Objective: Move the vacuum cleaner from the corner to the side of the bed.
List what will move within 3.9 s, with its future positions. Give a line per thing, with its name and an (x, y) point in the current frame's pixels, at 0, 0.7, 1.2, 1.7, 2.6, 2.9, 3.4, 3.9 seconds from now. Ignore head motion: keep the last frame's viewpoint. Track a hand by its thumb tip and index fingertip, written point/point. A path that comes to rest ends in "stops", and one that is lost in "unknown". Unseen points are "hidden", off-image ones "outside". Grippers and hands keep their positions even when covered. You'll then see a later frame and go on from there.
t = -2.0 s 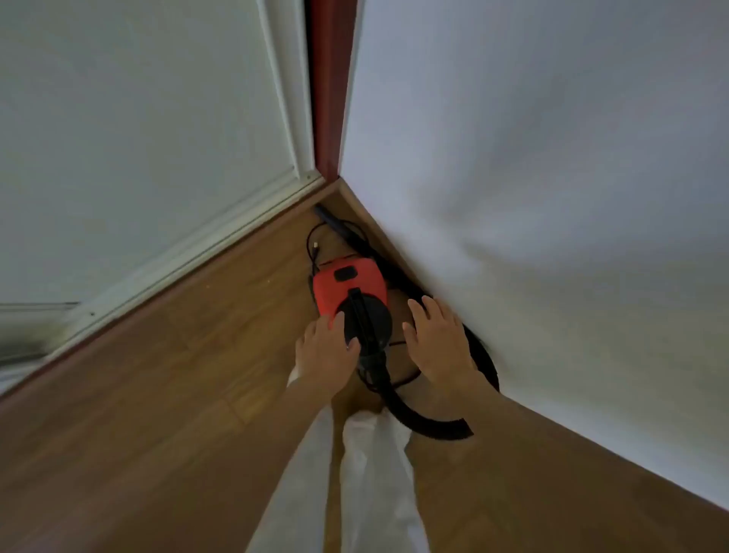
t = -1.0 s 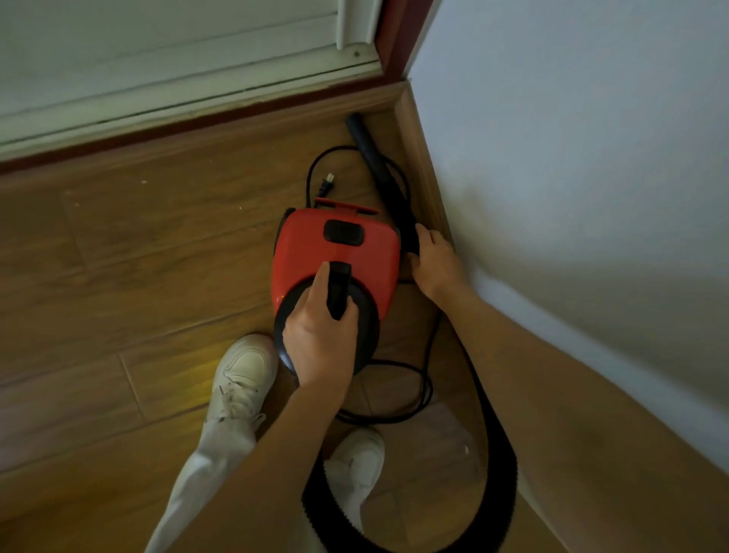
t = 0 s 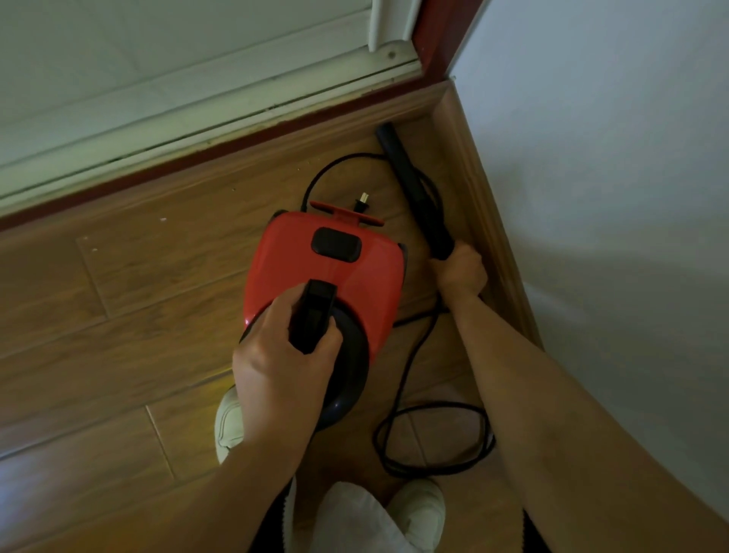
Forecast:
red canister vacuum cleaner: (322, 294) (296, 302) hidden hidden hidden hidden hidden hidden
black vacuum hose with nozzle: (440, 242) (470, 262) hidden hidden hidden hidden hidden hidden
left hand: (331, 317)/(317, 283) (308, 330)/(292, 288) unknown
right hand: (435, 257)/(445, 254) (444, 292)/(456, 275) unknown

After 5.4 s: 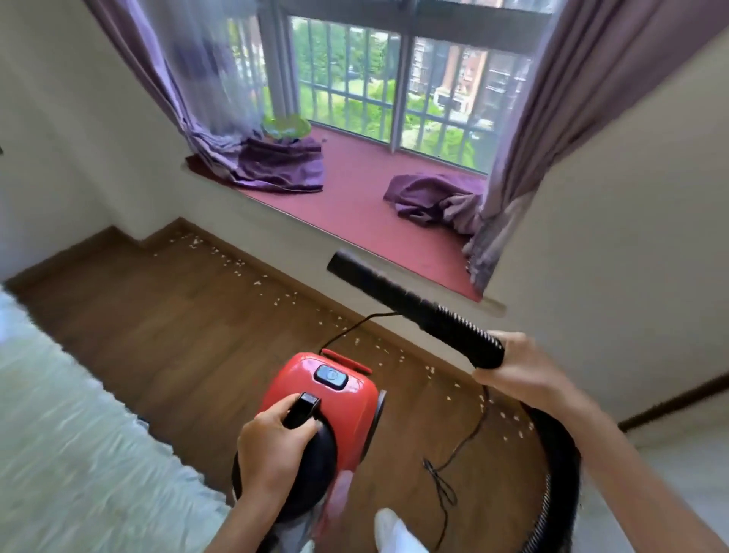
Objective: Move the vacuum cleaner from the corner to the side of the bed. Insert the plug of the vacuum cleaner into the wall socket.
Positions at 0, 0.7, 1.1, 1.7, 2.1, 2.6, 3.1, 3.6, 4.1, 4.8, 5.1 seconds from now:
red canister vacuum cleaner: (312, 428) (163, 355) (93, 319) (44, 260) (59, 277) (106, 325) (108, 339) (107, 339) (108, 340) (93, 342) (93, 342)
black vacuum hose with nozzle: (481, 348) (248, 220) (147, 168) (79, 136) (88, 185) (123, 250) (140, 276) (141, 276) (151, 284) (180, 295) (180, 295)
left hand: (316, 422)/(313, 398) (122, 287)/(104, 285) (39, 246)/(26, 237) outside (4, 212)/outside (72, 277)/(65, 277) (80, 293)/(72, 294) (80, 293)/(71, 295) (80, 295)/(72, 295) (100, 261)/(93, 258) (128, 257)/(125, 254)
right hand: (472, 382)/(482, 371) (234, 222)/(229, 212) (136, 175)/(133, 163) (67, 136)/(64, 129) (67, 176)/(69, 174) (107, 242)/(111, 241) (124, 269)/(126, 267) (125, 268)/(126, 267) (136, 278)/(139, 276) (129, 252)/(134, 251) (158, 258)/(163, 254)

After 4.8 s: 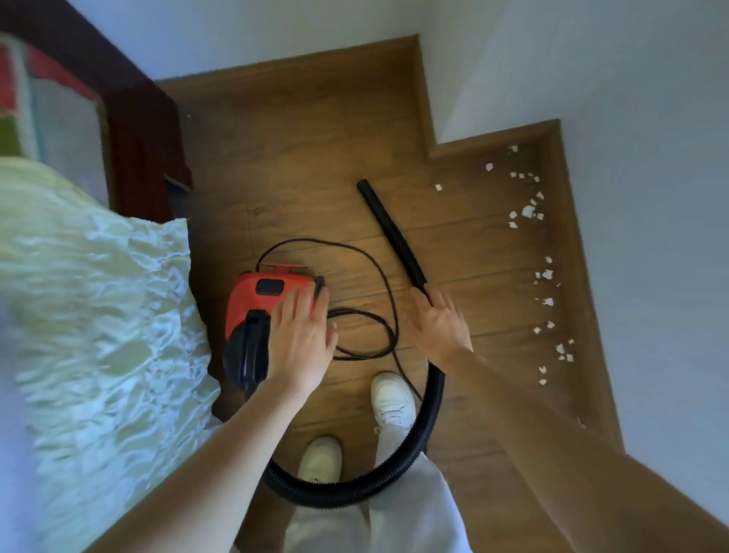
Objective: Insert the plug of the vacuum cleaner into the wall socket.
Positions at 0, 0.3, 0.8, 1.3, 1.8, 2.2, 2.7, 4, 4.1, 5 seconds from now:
left hand: (331, 326)/(320, 292) (394, 362)/(394, 330) (422, 506)/(437, 478) (444, 524)/(463, 509) (458, 523)/(472, 502) outside unknown
right hand: (405, 310)/(415, 286) (451, 378)/(465, 352) (454, 546)/(476, 530) outside outside outside unknown

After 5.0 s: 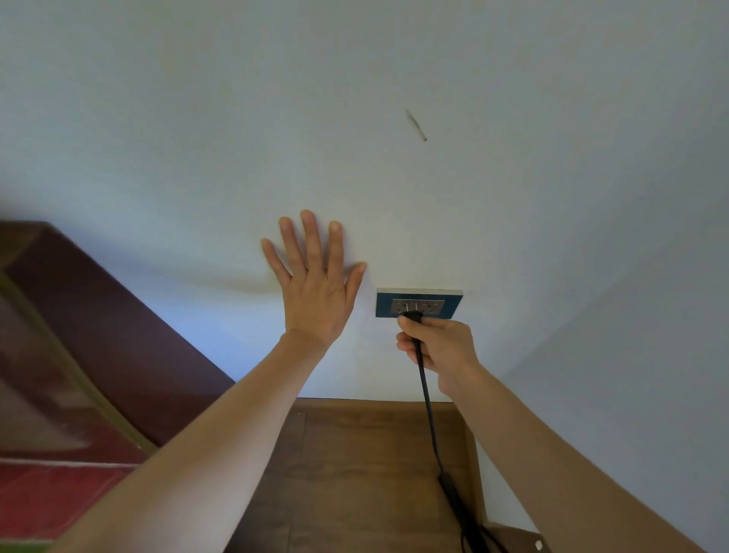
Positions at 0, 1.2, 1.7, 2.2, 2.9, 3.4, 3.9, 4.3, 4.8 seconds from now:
black power plug with cord: (412, 316) (403, 312) stops
left hand: (360, 260)/(322, 217) (359, 260)/(323, 218) (360, 259)/(323, 217) (360, 259)/(324, 218) (362, 263)/(327, 221) (359, 259)/(324, 219) (359, 260)/(326, 217) (342, 299)/(320, 247) outside
right hand: (399, 320)/(403, 323) (392, 313)/(397, 317) (391, 311)/(395, 315) (401, 318)/(394, 315) (402, 306)/(400, 309) (399, 306)/(398, 307) (400, 304)/(400, 310) (403, 318)/(413, 310) outside

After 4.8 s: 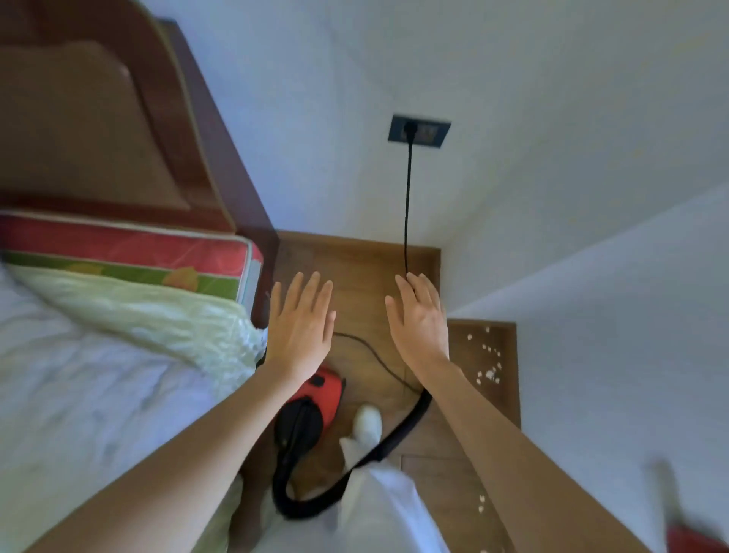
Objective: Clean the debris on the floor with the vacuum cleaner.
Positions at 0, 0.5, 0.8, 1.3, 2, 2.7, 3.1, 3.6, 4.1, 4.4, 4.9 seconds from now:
black vacuum hose with nozzle: (412, 416) (412, 416) (412, 416) (421, 363) (407, 357) (382, 388) (359, 439) (387, 445) (377, 413) stops
left hand: (328, 311)/(322, 289) (293, 458)/(294, 430) (343, 425)/(343, 401) (383, 372)/(383, 359) (371, 372)/(371, 360) (319, 411)/(319, 393) (297, 448)/(300, 428) (308, 425)/(313, 406) (322, 401)/(324, 380) (324, 408)/(324, 382) (327, 414)/(326, 385)
right hand: (392, 299)/(400, 281) (369, 465)/(382, 444) (400, 427)/(412, 409) (417, 376)/(425, 360) (405, 365)/(412, 354) (379, 389)/(391, 382) (366, 447)/(373, 424) (392, 459)/(401, 437) (382, 421)/(389, 402) (376, 425)/(382, 404) (376, 423)/(384, 404)

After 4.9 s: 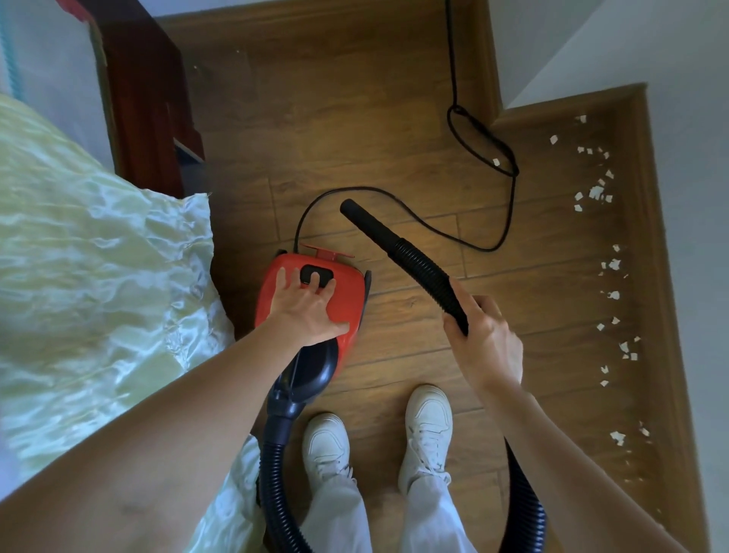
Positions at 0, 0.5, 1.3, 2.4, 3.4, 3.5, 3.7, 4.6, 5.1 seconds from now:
black vacuum hose with nozzle: (447, 294) (501, 300) (590, 240) (558, 241) (558, 225) (561, 227) (559, 232) (635, 237) (607, 216)
left hand: (351, 322)/(336, 274) (420, 360)/(407, 305) (618, 423)/(591, 341) (540, 378)/(542, 319) (556, 351)/(552, 294) (558, 357)/(554, 299) (562, 373)/(558, 307) (595, 380)/(606, 317) (561, 314)/(574, 261)
right hand: (449, 315)/(455, 276) (500, 320)/(520, 275) (579, 257)/(593, 217) (548, 258)/(564, 236) (543, 235)/(556, 214) (545, 239)/(558, 222) (543, 250)/(553, 239) (610, 253)/(635, 230) (585, 222)/(603, 208)

